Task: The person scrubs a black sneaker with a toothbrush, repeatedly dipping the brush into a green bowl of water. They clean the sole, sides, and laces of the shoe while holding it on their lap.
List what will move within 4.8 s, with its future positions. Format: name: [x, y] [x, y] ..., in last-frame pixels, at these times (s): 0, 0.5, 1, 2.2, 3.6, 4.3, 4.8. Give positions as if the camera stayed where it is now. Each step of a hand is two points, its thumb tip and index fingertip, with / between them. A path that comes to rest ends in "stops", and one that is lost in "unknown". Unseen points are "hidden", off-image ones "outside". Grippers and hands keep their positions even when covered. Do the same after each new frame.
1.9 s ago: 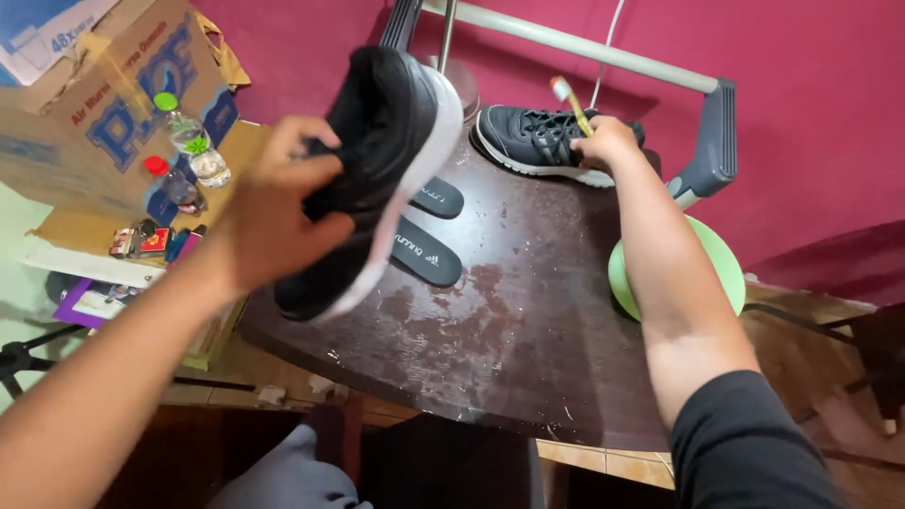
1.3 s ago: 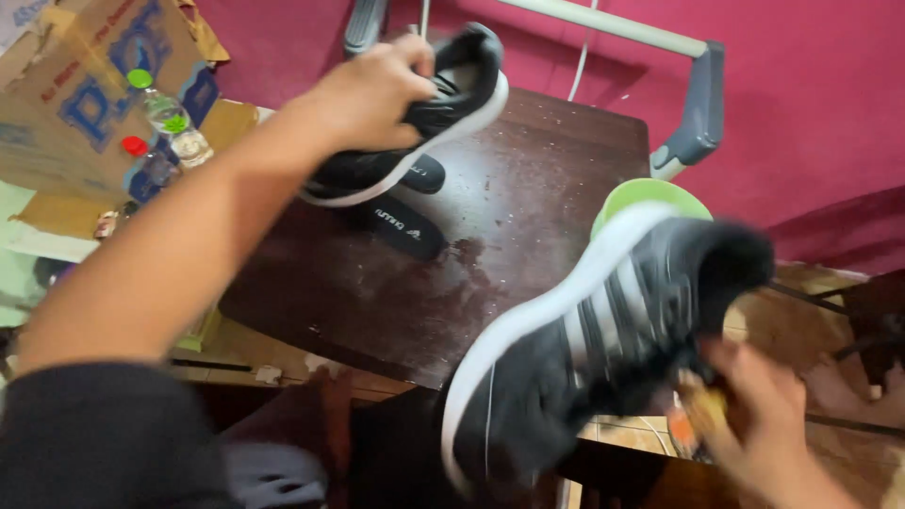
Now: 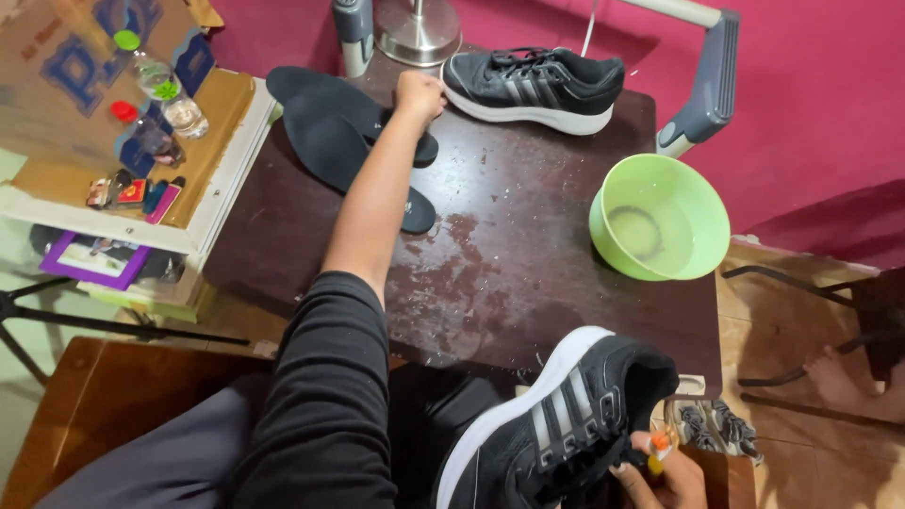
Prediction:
black sneaker with white sole: [559, 421] [559, 387] [535, 444] [469, 388] [454, 375] [443, 376] [444, 394]
yellow toothbrush: [659, 451] [665, 394] [648, 390] [609, 378] [635, 366] [676, 289] [697, 204]
left hand: [435, 88]/[450, 89] [455, 333]/[503, 292] outside [376, 361]/[380, 332] [360, 411]/[365, 384] [345, 428]/[346, 395] [353, 472]/[358, 447]
right hand: [616, 462]/[629, 441] [629, 431]/[614, 423] [612, 438]/[611, 452] [608, 427]/[582, 423] [611, 403]/[611, 388] [723, 343]/[720, 317] [732, 240]/[726, 223]

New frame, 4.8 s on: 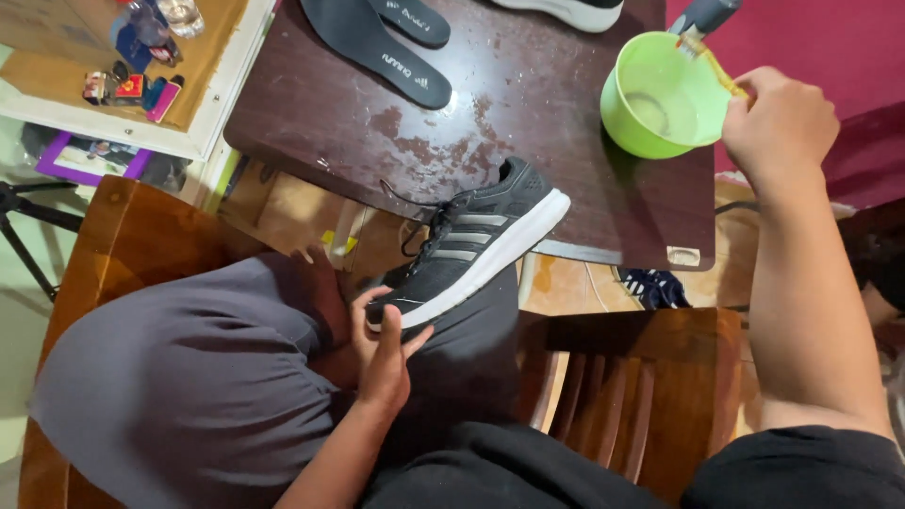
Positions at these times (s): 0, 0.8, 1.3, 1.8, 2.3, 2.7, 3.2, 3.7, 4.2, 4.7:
black sneaker with white sole: [471, 245] [481, 251] [460, 262] [465, 244] [465, 243] [466, 255] [492, 265] [504, 261] [514, 262] [511, 217]
yellow toothbrush: [714, 66] [786, 94] [620, 182] [617, 188] [570, 200] [547, 209] [548, 220] [542, 259] [536, 292] [579, 222]
left hand: [389, 307]/[389, 297] [436, 334]/[403, 317] [387, 326]/[396, 314] [448, 342]/[407, 329] [443, 350]/[401, 330] [407, 344]/[388, 318] [453, 354]/[416, 327] [469, 350]/[432, 327] [464, 344]/[439, 330] [454, 290]/[456, 283]
right hand: [745, 98]/[740, 86] [772, 148]/[784, 130] [643, 234]/[633, 214] [639, 226]/[633, 207] [589, 238]/[579, 210] [583, 249]/[565, 223] [593, 263]/[568, 239] [593, 292]/[569, 274] [616, 323]/[587, 323] [625, 265]/[600, 244]

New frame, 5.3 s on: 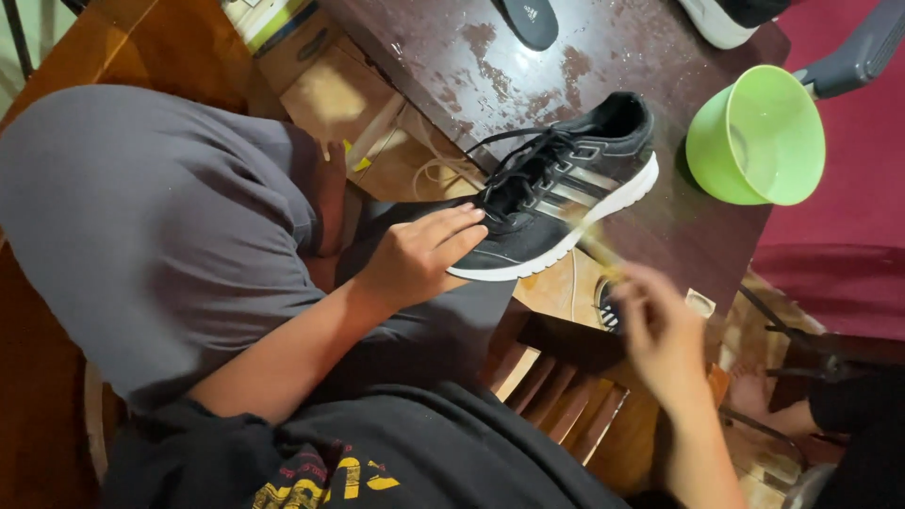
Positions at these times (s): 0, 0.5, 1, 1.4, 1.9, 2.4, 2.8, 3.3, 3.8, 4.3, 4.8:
yellow toothbrush: [591, 240] [611, 228] [612, 233] [574, 262] [610, 230] [620, 220] [620, 218] [621, 218] [582, 255] [581, 253] [674, 210]
left hand: [488, 251]/[490, 231] [484, 263]/[479, 227] [493, 275]/[484, 235] [488, 271]/[484, 240] [481, 258]/[480, 235] [471, 251]/[481, 231] [473, 247]/[482, 236] [471, 249]/[485, 234] [454, 262]/[478, 234] stops
right hand: [625, 295]/[612, 265] [633, 274]/[623, 268] [637, 288]/[633, 295] [621, 306]/[608, 307] [637, 265]/[628, 270] [644, 261]/[635, 263] [640, 263]/[633, 273] [638, 264]/[631, 273] [620, 302]/[606, 302] [622, 305]/[608, 302] [690, 267]/[675, 284]

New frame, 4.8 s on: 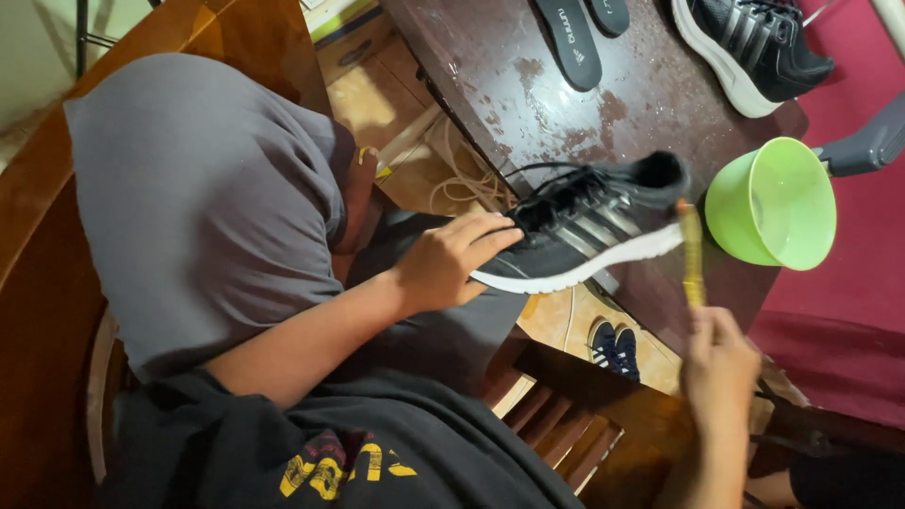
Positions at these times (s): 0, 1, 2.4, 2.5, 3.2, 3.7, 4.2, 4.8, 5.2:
yellow toothbrush: [692, 254] [689, 236] [609, 260] [687, 239] [617, 261] [607, 266] [614, 256] [693, 238] [626, 254]
right hand: [701, 311]/[684, 326] [687, 285]/[668, 303] [634, 303]/[628, 312] [694, 291]/[679, 307] [639, 301]/[629, 303] [632, 307]/[624, 304] [638, 298]/[628, 301] [695, 289]/[684, 314] [651, 301]/[636, 306]

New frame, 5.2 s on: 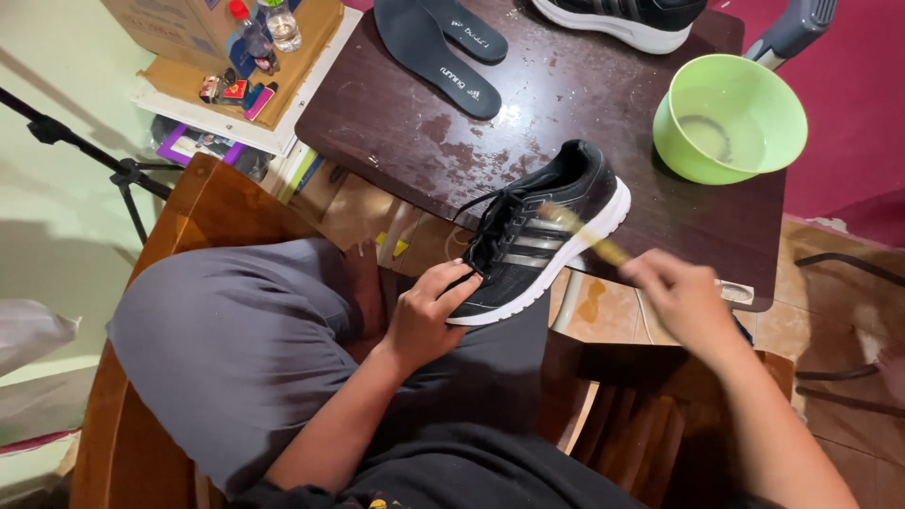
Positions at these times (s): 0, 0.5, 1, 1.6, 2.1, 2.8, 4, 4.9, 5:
black sneaker with white sole: [542, 235] [544, 238] [541, 237] [544, 236] [544, 237] [542, 225] [543, 217] [541, 212] [544, 219]
yellow toothbrush: [587, 236] [576, 260] [574, 259] [581, 254] [576, 265] [575, 255] [580, 235] [590, 224] [556, 261]
left hand: [451, 315]/[478, 280] [454, 317]/[480, 282] [469, 308]/[482, 280] [452, 317]/[480, 281] [459, 319]/[480, 283] [462, 299]/[477, 268] [498, 308]/[482, 261] [495, 305]/[476, 269] [496, 313]/[481, 276]
right hand: [629, 269]/[621, 278] [619, 287]/[611, 296] [617, 288]/[611, 287] [627, 279]/[621, 289] [624, 301]/[619, 307] [629, 268]/[636, 272] [610, 249]/[640, 256] [630, 238]/[658, 261] [592, 274]/[612, 286]

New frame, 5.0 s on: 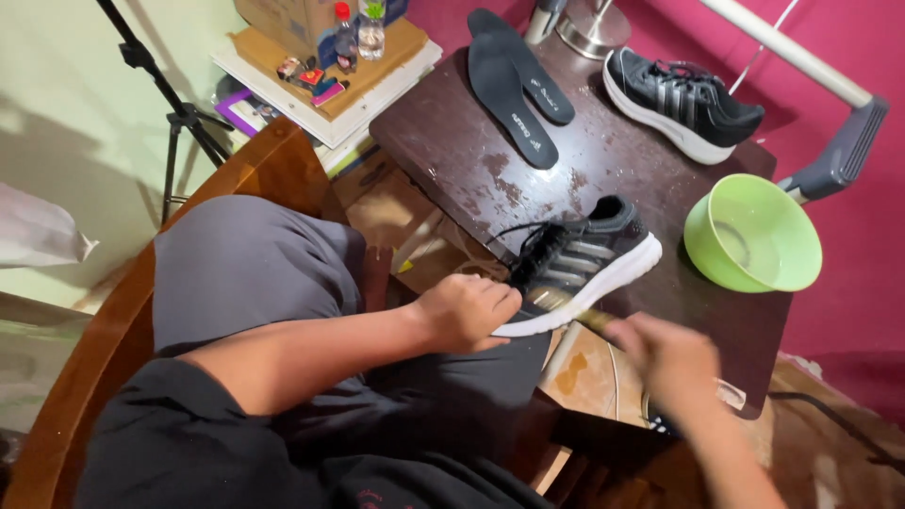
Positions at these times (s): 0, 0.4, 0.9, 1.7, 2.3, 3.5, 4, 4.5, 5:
black sneaker with white sole: [580, 269] [581, 269] [586, 273] [588, 275] [587, 276] [578, 266] [577, 266] [564, 233] [564, 217]
yellow toothbrush: [577, 311] [568, 316] [598, 304] [660, 258] [650, 263] [624, 284] [670, 264] [643, 251] [653, 234]
left hand: [508, 343]/[506, 303] [518, 343]/[509, 303] [518, 345]/[515, 300] [518, 341]/[518, 302] [502, 339]/[514, 303] [498, 335]/[511, 291] [498, 335]/[512, 288] [467, 260]/[490, 222] [487, 242]/[514, 184]
right hand: [608, 332]/[623, 349] [601, 337]/[607, 341] [630, 323]/[628, 330] [691, 288]/[685, 307] [680, 296]/[664, 311] [657, 308]/[649, 316] [696, 299]/[698, 291] [668, 272]/[664, 275] [687, 260]/[677, 239]

